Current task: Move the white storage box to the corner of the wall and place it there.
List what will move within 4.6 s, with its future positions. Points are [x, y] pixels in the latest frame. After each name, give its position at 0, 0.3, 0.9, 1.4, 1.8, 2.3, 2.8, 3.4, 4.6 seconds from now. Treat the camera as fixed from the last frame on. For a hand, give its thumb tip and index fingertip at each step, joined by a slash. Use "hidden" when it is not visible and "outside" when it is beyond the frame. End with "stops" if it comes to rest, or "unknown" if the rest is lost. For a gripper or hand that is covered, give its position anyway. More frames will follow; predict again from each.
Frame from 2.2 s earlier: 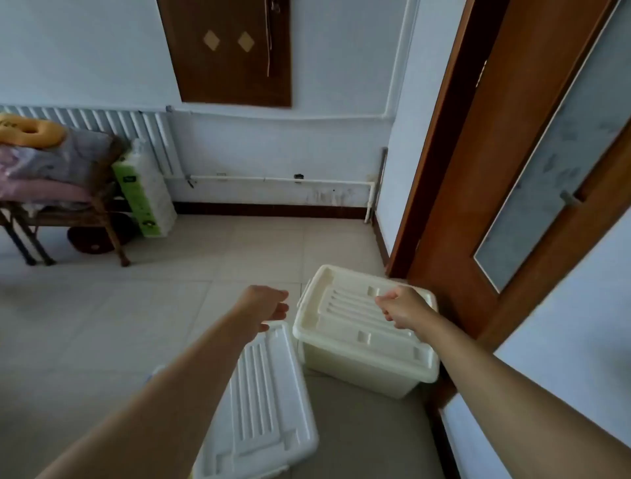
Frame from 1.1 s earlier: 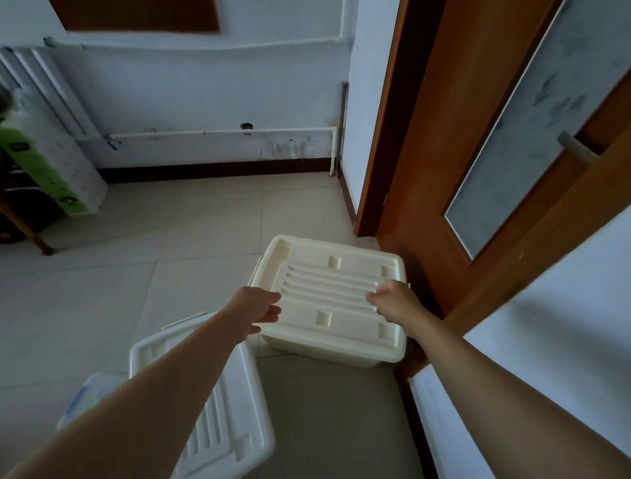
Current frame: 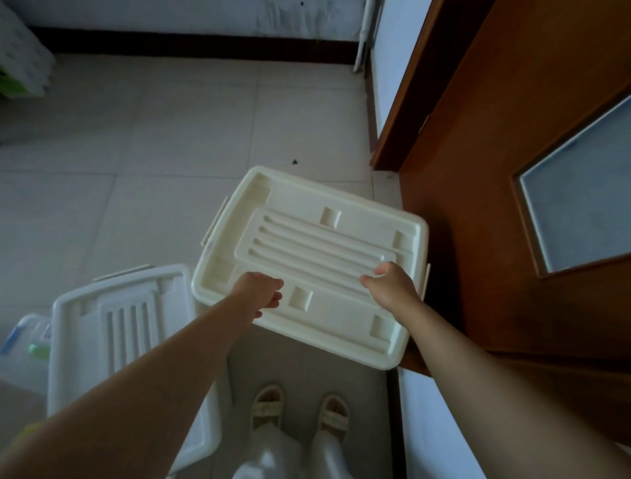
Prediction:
cream plastic storage box: [315, 260] [315, 260] [315, 260] [315, 257] [314, 246] [300, 233] [294, 229] [287, 228] [277, 245]
left hand: [281, 282]/[281, 287] [294, 301]/[288, 309] [294, 340]/[305, 309] [293, 326]/[315, 300] [295, 303]/[316, 287] [268, 282]/[289, 270] [252, 278]/[273, 259] [296, 303]/[268, 284] [242, 326]/[210, 305]
right hand: [364, 274]/[376, 265] [348, 299]/[363, 281] [336, 358]/[337, 315] [337, 334]/[332, 321] [333, 310]/[327, 306] [300, 311]/[302, 298] [283, 318]/[290, 285] [370, 279]/[390, 260] [326, 312]/[365, 298]

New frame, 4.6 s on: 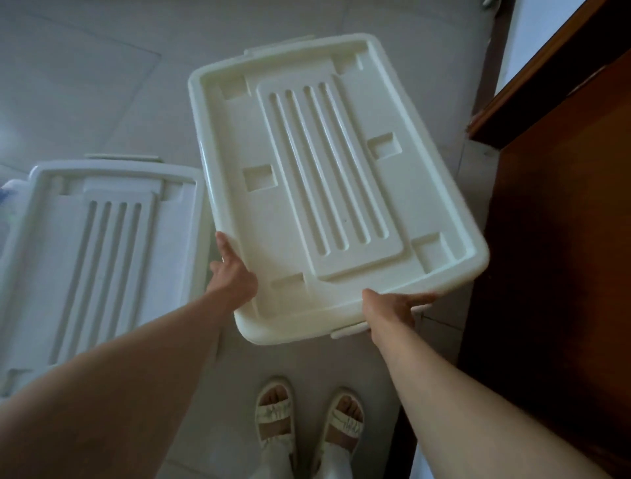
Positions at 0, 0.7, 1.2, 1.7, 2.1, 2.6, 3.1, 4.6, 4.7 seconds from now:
cream plastic storage box: [327, 183] [305, 198] [305, 191] [313, 182] [313, 188] [314, 189] [326, 161] outside outside
left hand: [249, 275]/[215, 231] [217, 287]/[195, 241] [226, 266]/[191, 227] [220, 220]/[180, 208] [235, 195]/[191, 201] [241, 192]/[201, 210] [232, 154]/[192, 177] outside outside
right hand: [373, 296]/[439, 297] [332, 318]/[394, 334] [372, 295]/[407, 269] [390, 194]/[421, 167] [380, 169]/[421, 141] [378, 172]/[418, 166] [414, 146]/[466, 143] outside outside

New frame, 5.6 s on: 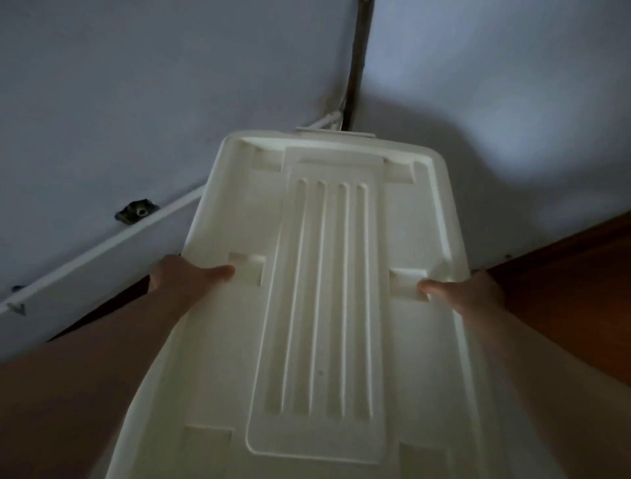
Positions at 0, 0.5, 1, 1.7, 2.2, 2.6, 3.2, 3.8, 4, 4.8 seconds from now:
cream plastic storage box: [323, 296] [329, 281] [302, 259] [299, 249] [299, 249] [299, 249] [302, 248] [302, 249] [307, 246] [307, 246]
left hand: [235, 268]/[193, 274] [265, 236]/[226, 232] [263, 208]/[233, 194] [273, 204]/[248, 187] [268, 206]/[248, 185] [270, 205]/[249, 181] [276, 204]/[256, 182] [274, 204]/[255, 181] [273, 204]/[252, 173] [252, 219]/[225, 193]
right hand: [421, 288]/[458, 290] [411, 299]/[451, 313] [359, 296]/[397, 323] [348, 285]/[379, 311] [346, 284]/[378, 309] [345, 284]/[377, 310] [347, 286]/[379, 312] [346, 286]/[380, 314] [341, 284]/[377, 310] [320, 246]/[353, 241]

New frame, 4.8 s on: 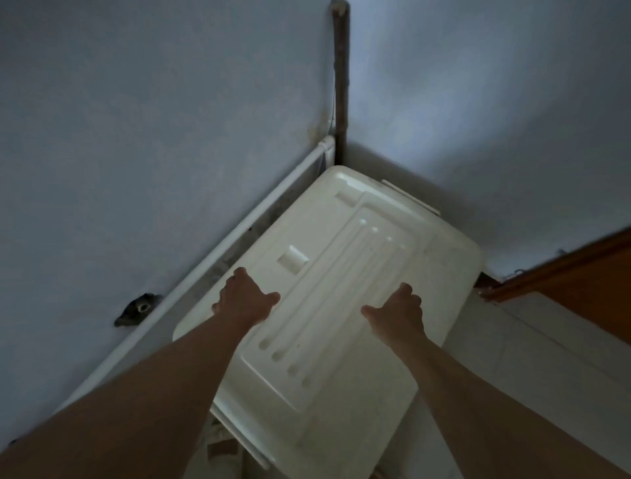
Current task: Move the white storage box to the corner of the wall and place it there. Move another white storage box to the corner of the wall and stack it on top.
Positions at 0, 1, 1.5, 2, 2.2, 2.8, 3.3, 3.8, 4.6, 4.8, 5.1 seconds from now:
left hand: [278, 294]/[237, 269] [294, 390]/[243, 362] [395, 428]/[338, 427] outside outside outside unknown
right hand: [367, 308]/[400, 290] [387, 355]/[407, 321] [433, 357]/[429, 318] outside/[472, 439] outside outside outside outside outside outside outside

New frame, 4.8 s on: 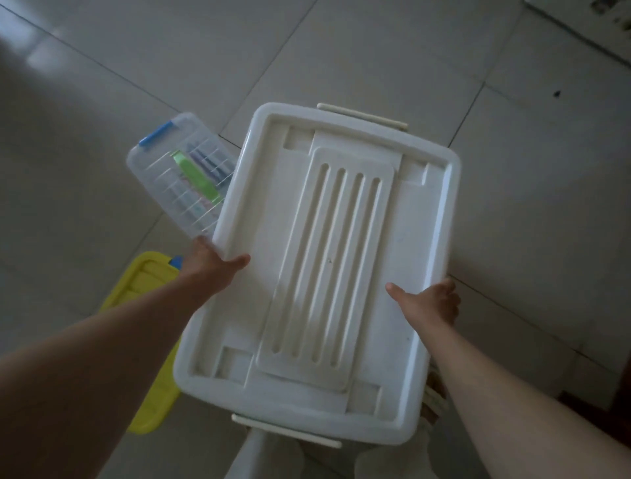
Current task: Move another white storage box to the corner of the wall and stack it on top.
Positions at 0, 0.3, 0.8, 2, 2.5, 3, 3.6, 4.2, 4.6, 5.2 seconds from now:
white plastic storage box: [326, 265] [324, 263] [343, 259] outside outside outside outside outside outside outside
left hand: [247, 255]/[207, 241] [253, 251]/[221, 249] [266, 247]/[226, 246] unknown
right hand: [387, 284]/[441, 285] [388, 287]/[434, 299] [434, 282]/[468, 295] unknown

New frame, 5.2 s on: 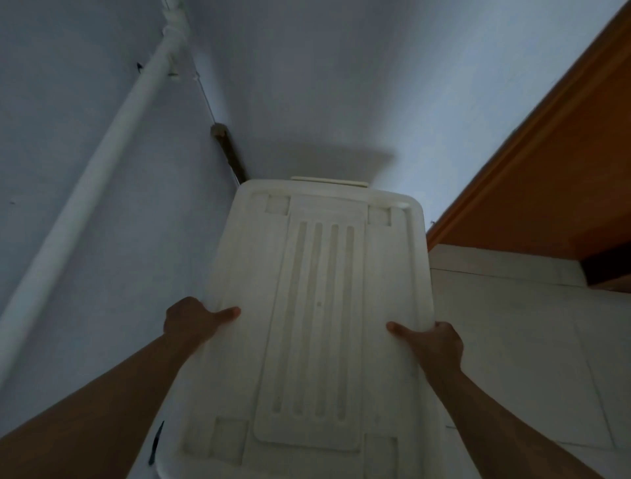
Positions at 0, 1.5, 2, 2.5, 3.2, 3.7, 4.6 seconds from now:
white plastic storage box: [315, 321] [327, 312] [327, 312] [327, 312] [329, 303] [332, 325] [331, 321]
left hand: [240, 308]/[200, 315] [320, 361]/[253, 373] [397, 427]/[330, 456] [477, 460]/[416, 472] [422, 418]/[392, 396] [428, 457]/[394, 430] [431, 448]/[396, 433]
right hand: [384, 321]/[424, 328] [429, 292]/[432, 259] [462, 295]/[446, 245] [483, 290]/[444, 252] [417, 246]/[416, 254] [426, 266]/[422, 276] [431, 267]/[417, 272]

